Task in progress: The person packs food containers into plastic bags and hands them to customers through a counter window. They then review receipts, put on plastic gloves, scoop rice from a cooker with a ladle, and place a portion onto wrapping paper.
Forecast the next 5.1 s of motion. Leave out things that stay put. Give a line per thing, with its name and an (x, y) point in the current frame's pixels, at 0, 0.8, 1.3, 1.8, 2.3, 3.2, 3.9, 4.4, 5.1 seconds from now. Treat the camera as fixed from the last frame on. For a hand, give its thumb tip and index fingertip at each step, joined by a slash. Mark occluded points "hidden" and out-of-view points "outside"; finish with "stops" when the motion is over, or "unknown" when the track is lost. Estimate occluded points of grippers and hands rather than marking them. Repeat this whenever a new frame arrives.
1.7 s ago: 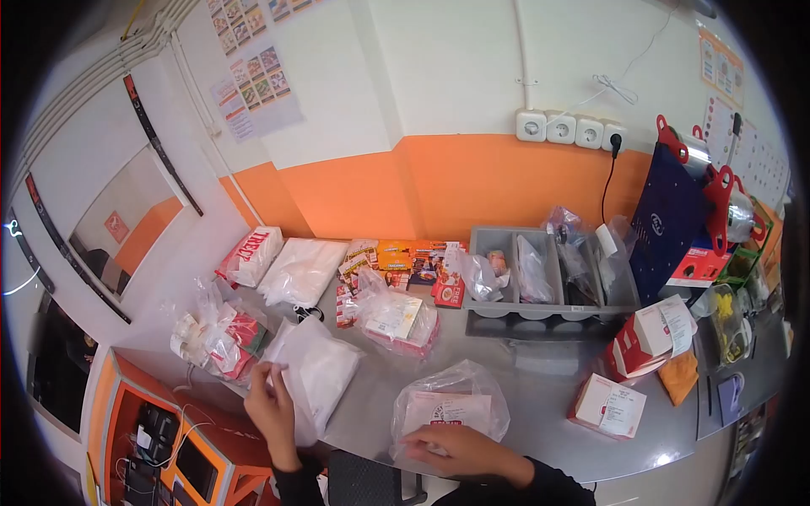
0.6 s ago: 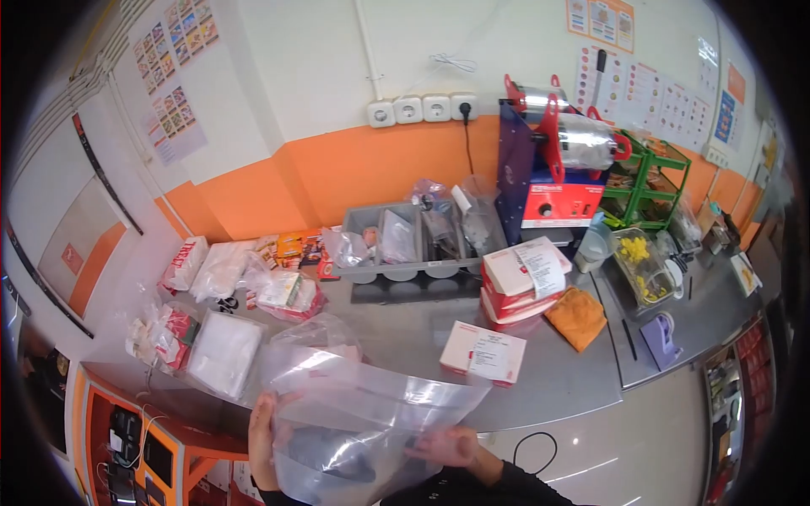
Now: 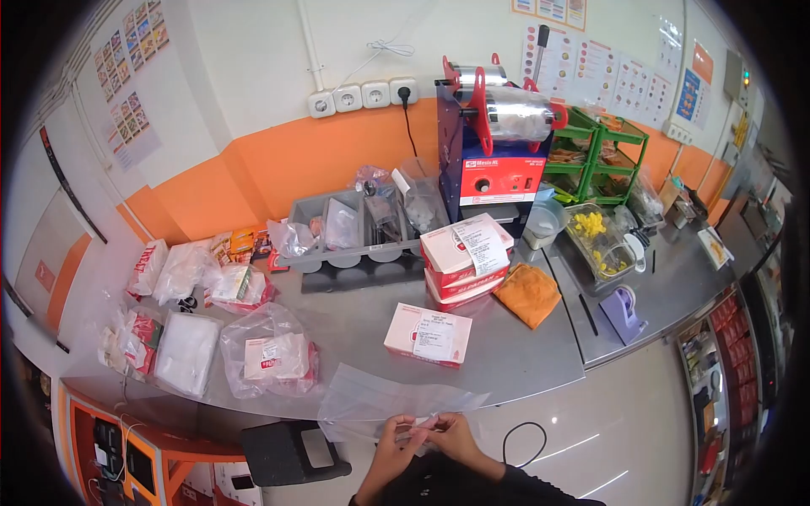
clear plastic bag: (386, 407) (408, 406) (492, 408) (438, 405) (383, 399) (398, 412) (350, 386) (361, 386) (358, 378)
left hand: (418, 436)/(412, 424) (447, 442)/(448, 423) (533, 437)/(539, 428) (478, 433)/(485, 427) (412, 416)/(422, 408) (331, 395)/(337, 404) (329, 407)/(329, 407) (363, 398)/(363, 381) (352, 401)/(346, 375)
right hand: (422, 431)/(418, 429) (455, 428)/(456, 425) (529, 441)/(535, 441) (490, 430)/(493, 429) (435, 416)/(433, 415) (462, 395)/(457, 388) (355, 374)/(361, 347) (389, 423)/(372, 400) (378, 403)/(359, 381)

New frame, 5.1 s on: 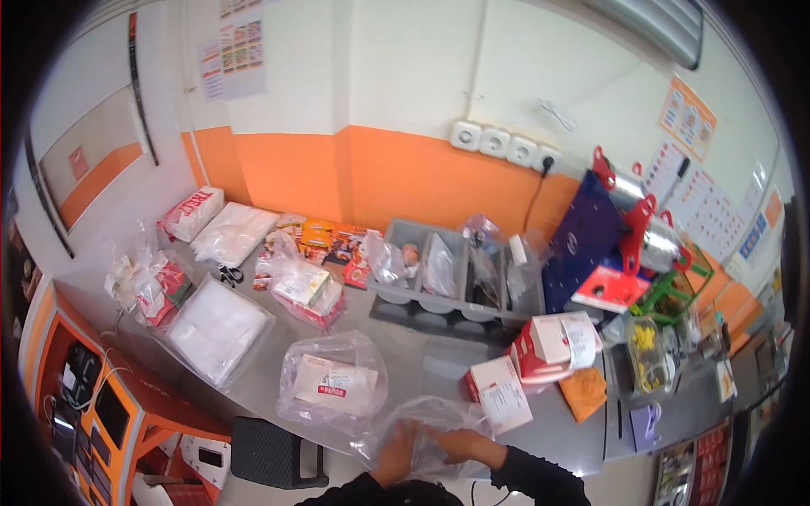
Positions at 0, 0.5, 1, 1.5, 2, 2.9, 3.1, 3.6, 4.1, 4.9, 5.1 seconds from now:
clear plastic bag: (424, 433) (415, 418) (435, 424) (431, 430) (427, 432) (441, 446) (441, 446) (441, 446) (441, 446) (435, 432) (436, 429)
red and white food box with receipt: (499, 395) (499, 395) (499, 395) (499, 395) (499, 395) (496, 394) (492, 396) (485, 394) (431, 443) (435, 432) (437, 430)
left hand: (410, 453)/(412, 427) (421, 446)/(420, 419) (431, 444)/(436, 429) (427, 454)/(432, 425) (419, 450)/(419, 409) (490, 357)/(482, 348) (485, 361)/(475, 368) (446, 389)/(434, 380) (403, 456)/(385, 429) (406, 446)/(389, 428) (393, 435)/(383, 420)
right hand: (442, 463)/(425, 436) (393, 256)/(398, 248) (409, 249)/(411, 250) (429, 233)/(431, 232) (445, 459)/(450, 445) (507, 421)/(503, 433) (498, 419)/(497, 424) (513, 426)/(521, 406) (456, 460)/(468, 430) (477, 415)/(483, 411) (494, 412)/(495, 413)

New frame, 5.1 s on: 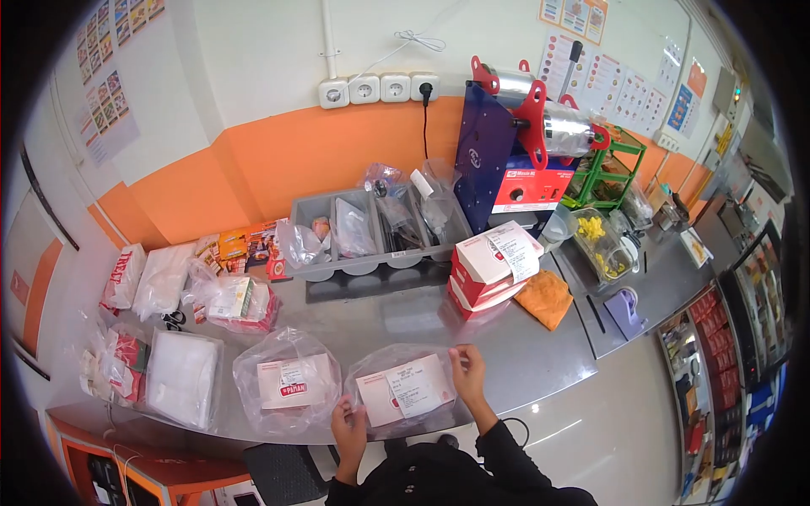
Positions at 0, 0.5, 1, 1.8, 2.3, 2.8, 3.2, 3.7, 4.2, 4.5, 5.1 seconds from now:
clear plastic bag: (400, 390) (406, 385) (407, 387) (417, 375) (416, 375) (407, 379) stops
red and white food box with receipt: (404, 390) (404, 384) (399, 385) (399, 385) (399, 385) (399, 385) (396, 387) (414, 374) stops
left hand: (364, 410)/(349, 399) (371, 422)/(360, 403) (361, 413)/(345, 389) (344, 387)/(334, 354) (339, 378)/(333, 336) (368, 366)/(366, 313) (248, 423)/(222, 411) (251, 393)/(233, 381) (245, 385)/(239, 385) (294, 371)/(278, 366) (303, 392)/(287, 374)
right hand: (452, 352)/(454, 353) (441, 401)/(455, 355) (468, 381)/(469, 371) (480, 344)/(485, 343) (464, 345)/(475, 327) (417, 359)/(412, 324) (395, 367)/(391, 342) (319, 394)/(298, 379) (331, 375)/(325, 366) (322, 370)/(320, 362) (320, 384)/(313, 374)

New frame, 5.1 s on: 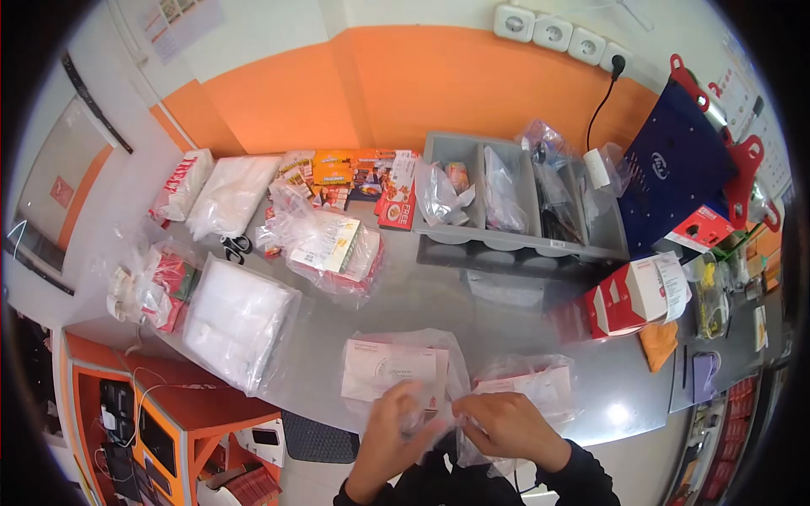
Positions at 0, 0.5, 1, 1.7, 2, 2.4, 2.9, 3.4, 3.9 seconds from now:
clear plastic bag: (525, 398) (524, 405) outside outside hidden hidden hidden hidden hidden
red and white food box with receipt: (525, 390) (518, 407) (407, 495) outside outside (71, 438) (65, 420) (60, 402) (60, 402)
clear plastic bag packed with a food box: (399, 377) (436, 495) outside hidden hidden hidden hidden hidden hidden
left hand: (436, 426)/(421, 401) (408, 463)/(401, 455) outside unknown
right hand: (466, 423)/(462, 408) (555, 445)/(563, 413) outside unknown

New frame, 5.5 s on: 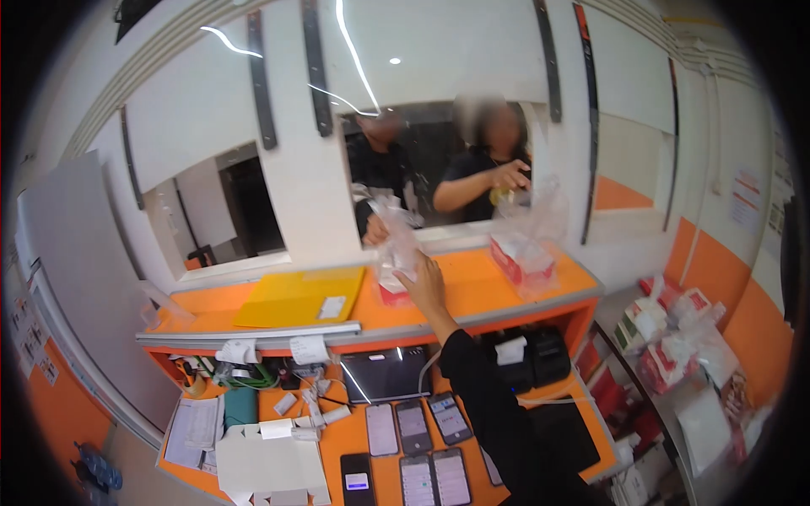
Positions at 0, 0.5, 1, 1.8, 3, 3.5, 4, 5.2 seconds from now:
large clear plastic bag: hidden hidden hidden hidden (717, 353) (730, 358) hidden (748, 380)

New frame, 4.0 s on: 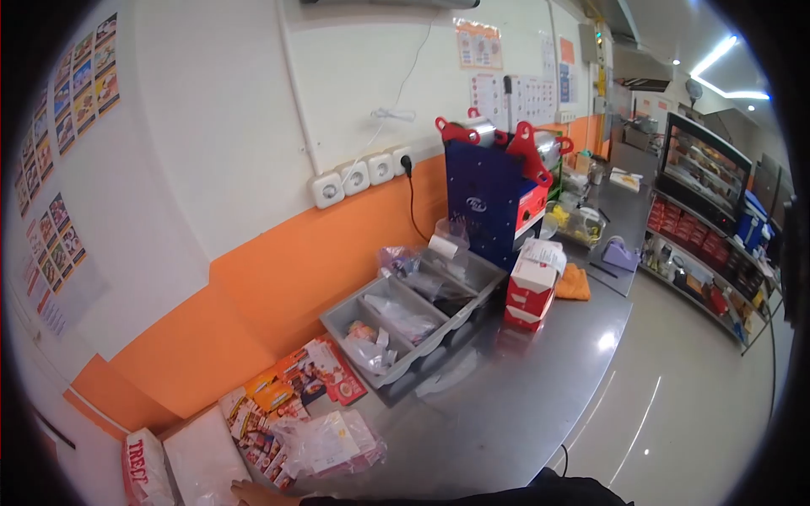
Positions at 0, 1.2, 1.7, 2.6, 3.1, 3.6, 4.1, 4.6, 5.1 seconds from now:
large clear plastic bag: hidden (229, 498) outside (473, 434) (494, 461) outside hidden hidden hidden
left hand: outside/(254, 500) (235, 505)/(216, 497) outside (158, 499)/(143, 501) (512, 464)/(480, 438) outside unknown
right hand: (243, 502)/(234, 492) outside (384, 448)/(376, 455) (503, 369)/(529, 348) (532, 435)/(515, 436) outside unknown

